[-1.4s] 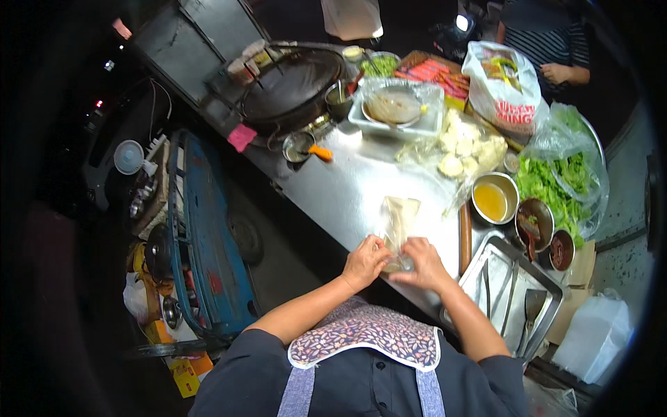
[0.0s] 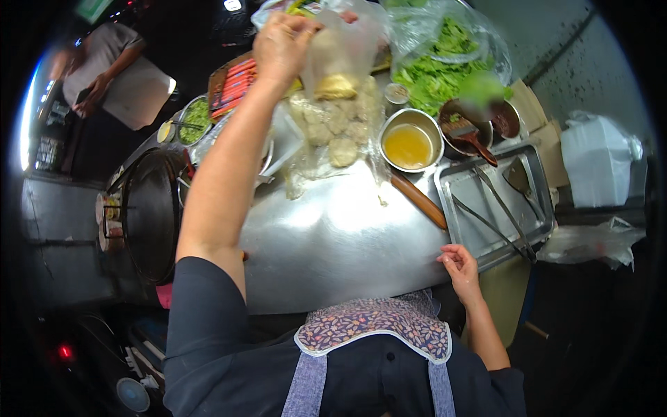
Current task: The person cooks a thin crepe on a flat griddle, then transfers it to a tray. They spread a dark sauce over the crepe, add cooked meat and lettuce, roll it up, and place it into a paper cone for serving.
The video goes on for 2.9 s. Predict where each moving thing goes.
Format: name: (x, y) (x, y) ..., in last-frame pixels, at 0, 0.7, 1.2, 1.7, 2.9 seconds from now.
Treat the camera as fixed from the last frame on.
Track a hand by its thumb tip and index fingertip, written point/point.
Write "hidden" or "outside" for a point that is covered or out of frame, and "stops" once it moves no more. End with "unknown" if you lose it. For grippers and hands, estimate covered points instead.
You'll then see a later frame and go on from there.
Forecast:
wrapped crepe in a clear plastic bag: (338, 63) outside hidden hidden hidden
left hand: (316, 29)/(314, 27) (269, 55)/(257, 50) (298, 315)/(296, 318) (296, 335)/(295, 333) (260, 375)/(264, 374)
right hand: (441, 257)/(440, 249) (480, 265)/(478, 253) (447, 264)/(440, 256) (394, 286)/(387, 279) (218, 307)/(213, 306)

